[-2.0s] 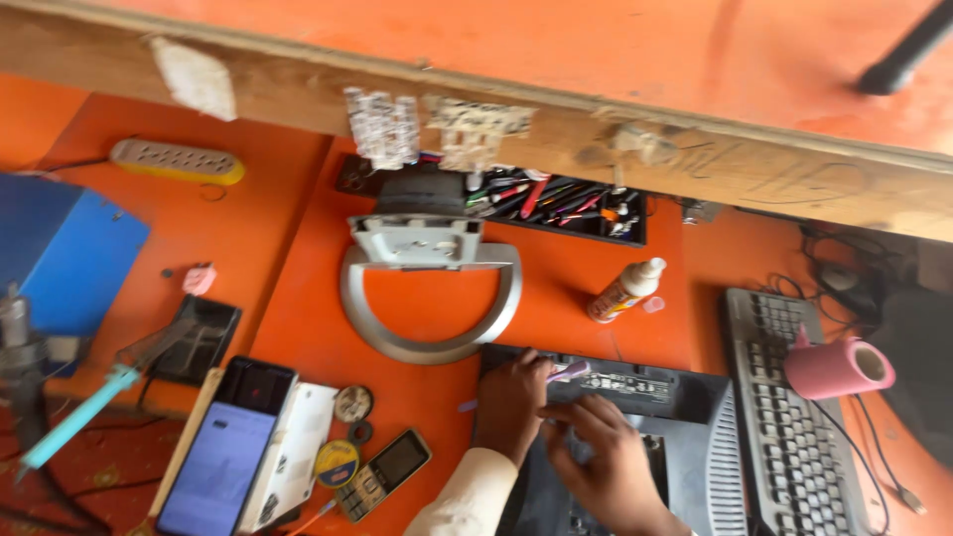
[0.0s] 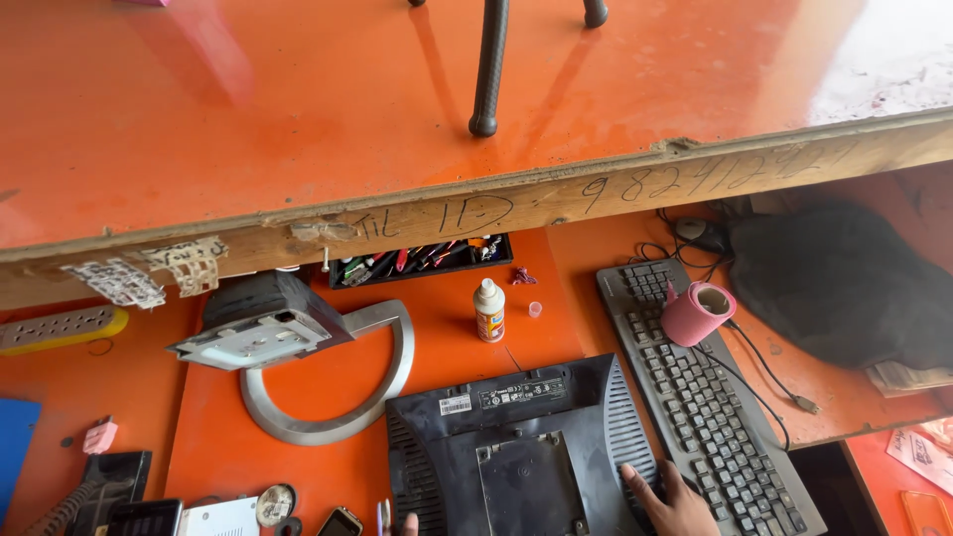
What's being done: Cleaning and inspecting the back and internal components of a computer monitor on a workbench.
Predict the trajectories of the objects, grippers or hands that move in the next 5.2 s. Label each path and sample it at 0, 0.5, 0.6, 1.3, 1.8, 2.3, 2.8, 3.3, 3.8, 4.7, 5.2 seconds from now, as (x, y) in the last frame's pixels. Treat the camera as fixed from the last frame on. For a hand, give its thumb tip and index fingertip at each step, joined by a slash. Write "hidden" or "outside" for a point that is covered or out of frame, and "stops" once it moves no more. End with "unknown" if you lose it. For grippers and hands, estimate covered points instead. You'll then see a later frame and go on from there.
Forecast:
black computer monitor: (518, 469) (528, 469) (529, 470) (529, 476) (541, 469) stops
purple toothbrush: hidden hidden hidden (417, 513) (537, 365) (571, 275) (558, 259) (556, 263) (545, 253) (570, 289) (570, 289)
small pink cleaning rag: (523, 277) (523, 277) (523, 277) (523, 277) (523, 277) (523, 277) (523, 277) (523, 277) (535, 275) (411, 363) (247, 329)
right hand: (630, 471)/(667, 465) (634, 469)/(670, 469) (636, 478)/(676, 471) (613, 474)/(645, 443) (538, 393)/(530, 375) (549, 292)/(565, 279) (563, 273)/(560, 255) (558, 268)/(562, 255) (534, 280)/(533, 263) (424, 366)/(423, 350) (278, 328)/(259, 314)

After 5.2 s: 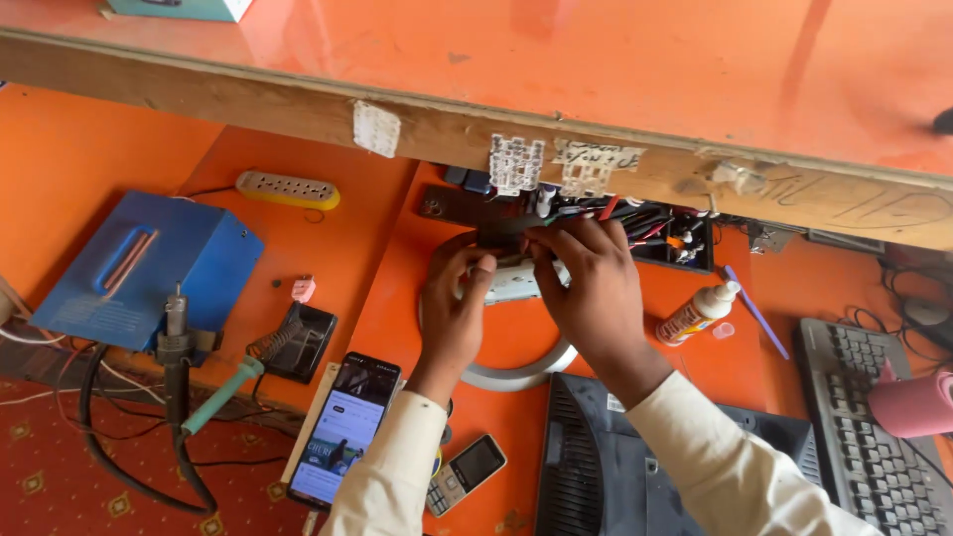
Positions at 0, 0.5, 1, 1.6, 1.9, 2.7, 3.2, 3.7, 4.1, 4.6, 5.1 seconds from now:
small pink cleaning rag: (529, 246) (519, 256) (521, 250) (523, 255) (506, 241) (482, 261) (486, 247) (486, 258) (480, 255) (458, 257) (546, 296)
left hand: (487, 261)/(488, 259) (487, 263)/(492, 251) (487, 263)/(499, 253) (488, 264)/(498, 253) (486, 261)/(501, 251) (471, 262)/(484, 248) (470, 270)/(480, 258) (472, 268)/(482, 258) (465, 270)/(479, 260) (464, 270)/(480, 259) (476, 264)/(483, 256)
right hand: (542, 254)/(534, 235) (544, 260)/(531, 249) (538, 258)/(537, 248) (549, 279)/(538, 261) (525, 255)/(524, 241) (503, 279)/(496, 261) (505, 263)/(497, 247) (506, 266)/(504, 257) (511, 276)/(497, 261) (478, 270)/(474, 257) (548, 301)/(549, 302)

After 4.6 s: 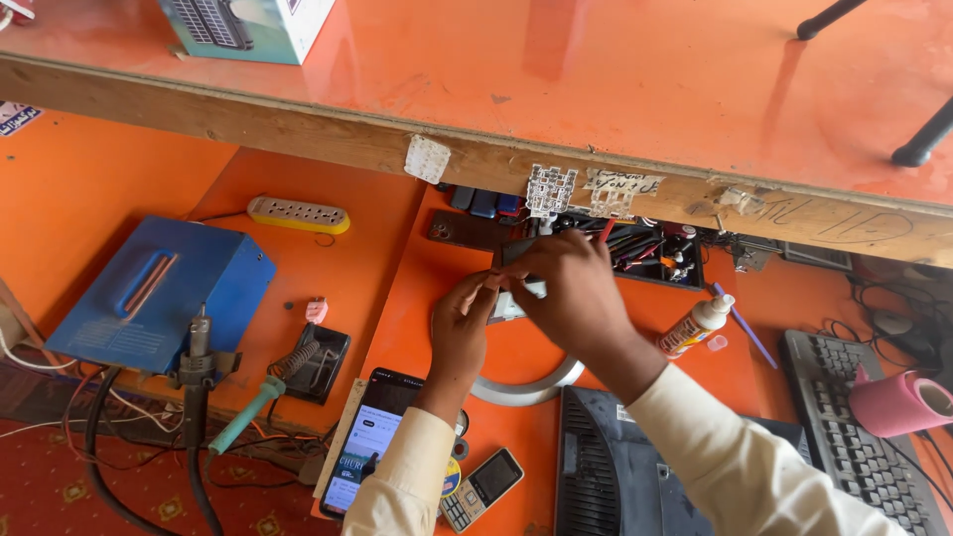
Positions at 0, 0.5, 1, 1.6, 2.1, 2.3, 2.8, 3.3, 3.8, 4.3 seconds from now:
monitor stand with silver ring base: (514, 302) (537, 295) stops
small pink cleaning rag: (497, 272) (567, 308) (551, 290) (512, 303) (537, 320) (562, 310) (560, 308) (556, 305) (550, 295) (556, 292)
left hand: (491, 285)/(504, 274) (504, 279)/(509, 272) (504, 279)/(510, 272) (502, 279)/(509, 273) (480, 302)/(473, 275) (401, 349)/(379, 324) (393, 387)/(372, 375) (398, 388)/(369, 371) (464, 307)/(451, 276) (516, 284)/(527, 263)
right hand: (512, 284)/(508, 272) (568, 312)/(567, 313) (552, 290)/(553, 296) (510, 305)/(512, 307) (534, 320)/(538, 325) (557, 311)/(559, 319) (556, 309)/(559, 316) (554, 308)/(556, 314) (548, 298)/(549, 303) (555, 292)/(554, 297)

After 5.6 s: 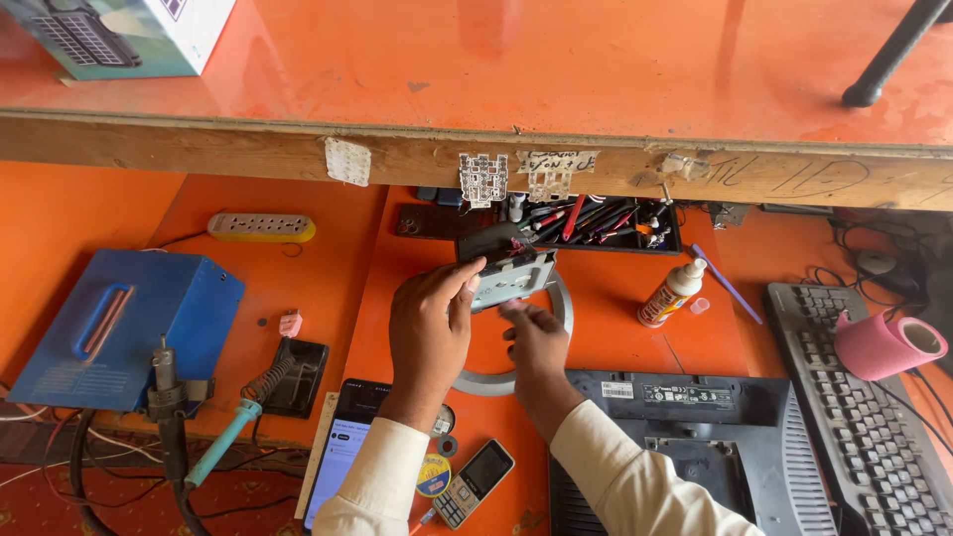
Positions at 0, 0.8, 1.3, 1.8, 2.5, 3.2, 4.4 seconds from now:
small pink cleaning rag: (511, 305) (505, 308) (507, 307) (502, 308) (505, 306) (555, 271) (555, 279)
left hand: (474, 280)/(482, 261) (475, 280)/(482, 261) (476, 279)/(483, 262) (483, 293)/(481, 259) (479, 315)/(475, 260) (488, 316)/(479, 262) (495, 308)/(482, 261)
right hand: (504, 308)/(504, 311) (500, 308)/(498, 313) (508, 306)/(505, 312) (507, 309)/(506, 311) (504, 310)/(502, 310) (553, 275)/(556, 278) (561, 277)/(560, 280)

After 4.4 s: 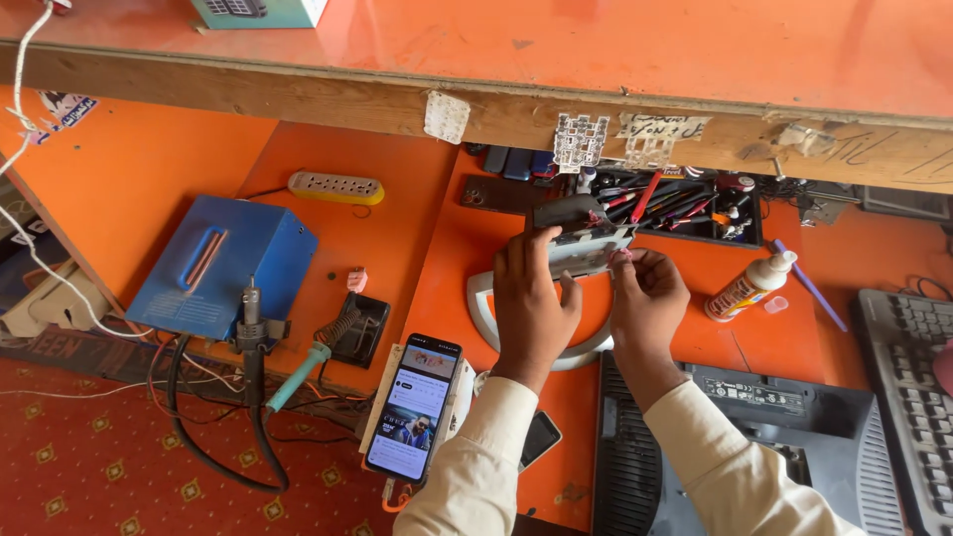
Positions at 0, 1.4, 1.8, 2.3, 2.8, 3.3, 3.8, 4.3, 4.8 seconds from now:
monitor stand with silver ring base: (578, 256) (565, 262) (560, 262) (554, 265) (558, 266) (566, 263) (560, 265) (579, 264) (574, 259)
small pink cleaning rag: (621, 255) (580, 224) (555, 237) (554, 241) (561, 232) (578, 223) (561, 234) (563, 217) (564, 202)
right hand: (627, 253)/(626, 256) (586, 226)/(592, 221) (563, 246)/(575, 236) (559, 250)/(570, 245) (566, 234)/(574, 233) (586, 216)/(594, 216) (570, 230)/(570, 231) (569, 208)/(564, 202) (563, 196)/(561, 185)

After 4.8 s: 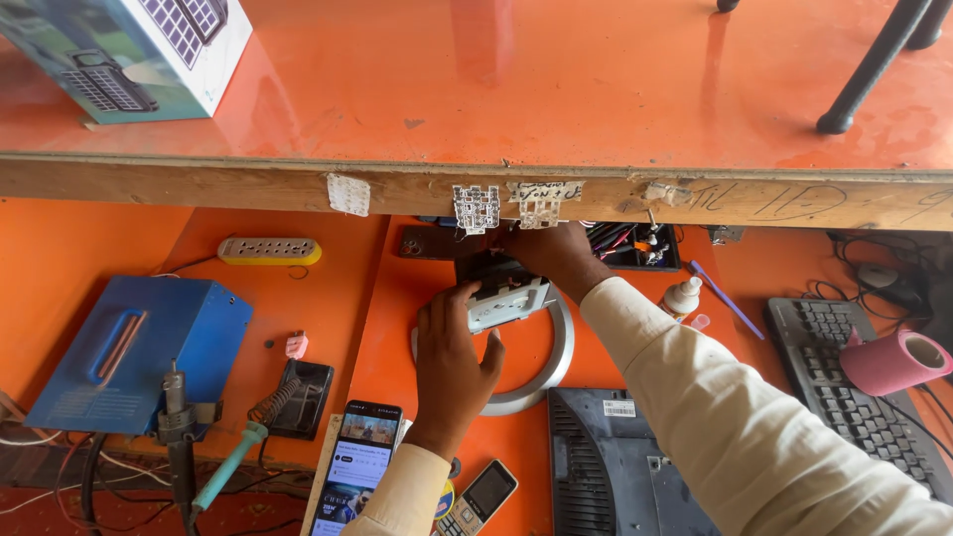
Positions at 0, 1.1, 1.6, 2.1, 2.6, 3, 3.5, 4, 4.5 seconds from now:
small pink cleaning rag: (494, 249) (466, 262) (501, 264) (493, 273) (506, 262) (525, 257) (525, 258) (501, 285) (504, 282)
right hand: (492, 244)/(490, 233) (467, 262)/(461, 261) (505, 269)/(500, 268) (498, 277)/(494, 279) (520, 258)/(510, 253) (522, 250)/(514, 250) (533, 251)/(529, 251) (513, 288)/(503, 277) (514, 286)/(515, 275)

